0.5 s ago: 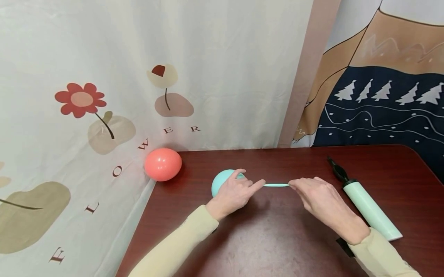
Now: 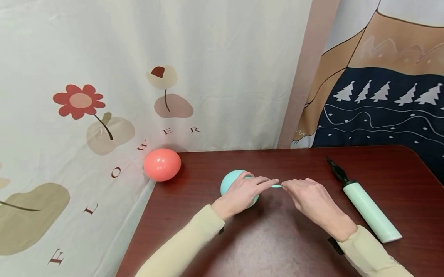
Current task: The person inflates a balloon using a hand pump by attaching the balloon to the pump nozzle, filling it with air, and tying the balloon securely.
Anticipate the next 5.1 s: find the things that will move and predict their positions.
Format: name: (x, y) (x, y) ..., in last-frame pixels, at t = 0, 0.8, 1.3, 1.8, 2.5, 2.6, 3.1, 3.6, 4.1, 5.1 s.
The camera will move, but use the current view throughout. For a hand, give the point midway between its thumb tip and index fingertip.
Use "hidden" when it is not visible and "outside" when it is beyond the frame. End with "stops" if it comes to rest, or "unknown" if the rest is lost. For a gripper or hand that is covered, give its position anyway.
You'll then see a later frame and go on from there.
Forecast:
light blue balloon: (239, 189) (233, 189) (249, 203) (258, 219) (249, 195) (248, 191) (248, 190) (251, 212) (251, 218) (258, 221)
left hand: (259, 185) (251, 187) (270, 201) (265, 190) (257, 167) (260, 170) (260, 180) (259, 186) (260, 194) (263, 201)
right hand: (278, 189) (307, 176) (274, 150) (258, 168) (262, 178) (261, 179) (260, 179) (257, 181) (261, 188) (270, 197)

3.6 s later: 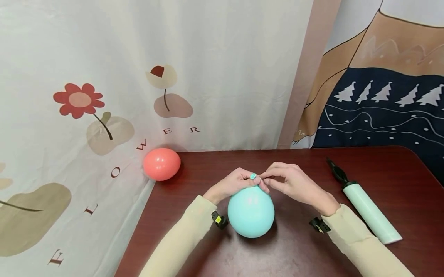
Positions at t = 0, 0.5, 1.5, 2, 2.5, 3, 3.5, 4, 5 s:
light blue balloon: (251, 212) (251, 218) (258, 222) (252, 220) (252, 200) (251, 200) (262, 204) (249, 203) (239, 177)
left hand: (259, 187) (260, 195) (263, 201) (262, 200) (261, 183) (263, 186) (261, 177) (261, 183) (253, 174)
right hand: (257, 182) (261, 189) (270, 198) (283, 167) (255, 186) (266, 185) (264, 173) (262, 184) (268, 180)

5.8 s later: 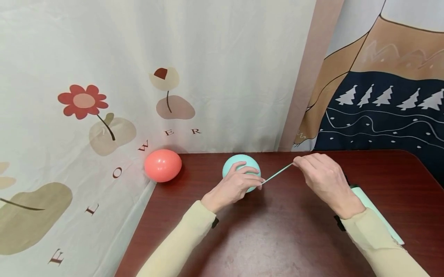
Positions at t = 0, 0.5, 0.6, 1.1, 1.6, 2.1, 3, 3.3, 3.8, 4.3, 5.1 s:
light blue balloon: (241, 173) (257, 201) (258, 205) (254, 196) (246, 179) (256, 202) (253, 214) (252, 215) (254, 217) (258, 218) (267, 210)
left hand: (249, 187) (265, 196) (265, 196) (252, 168) (261, 178) (263, 189) (261, 194) (260, 194) (261, 196) (263, 199) (268, 187)
right hand: (289, 163) (270, 168) (267, 170) (259, 180) (260, 180) (262, 180) (263, 191) (262, 191) (265, 194) (269, 198) (275, 176)

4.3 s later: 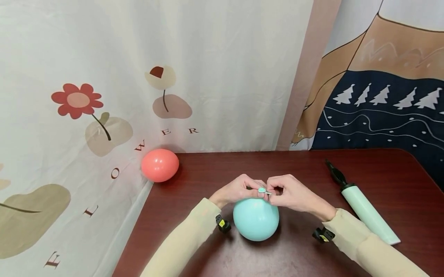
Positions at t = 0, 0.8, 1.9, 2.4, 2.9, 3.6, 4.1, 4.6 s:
light blue balloon: (256, 218) (265, 210) (262, 213) (255, 215) (271, 206) (269, 201) (267, 199) (264, 196)
left hand: (261, 198) (265, 186) (260, 182) (264, 193) (262, 194) (262, 183) (261, 183) (258, 182)
right hand: (267, 198) (273, 176) (269, 180) (269, 184) (270, 184) (267, 180) (266, 181) (264, 184)

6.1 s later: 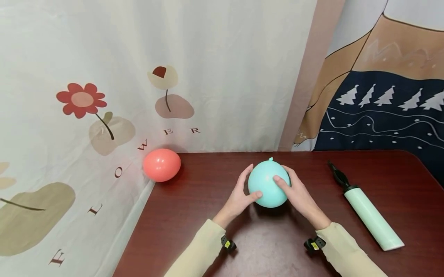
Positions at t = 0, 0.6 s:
light blue balloon: (269, 184) (235, 168)
left hand: (252, 176) (224, 163)

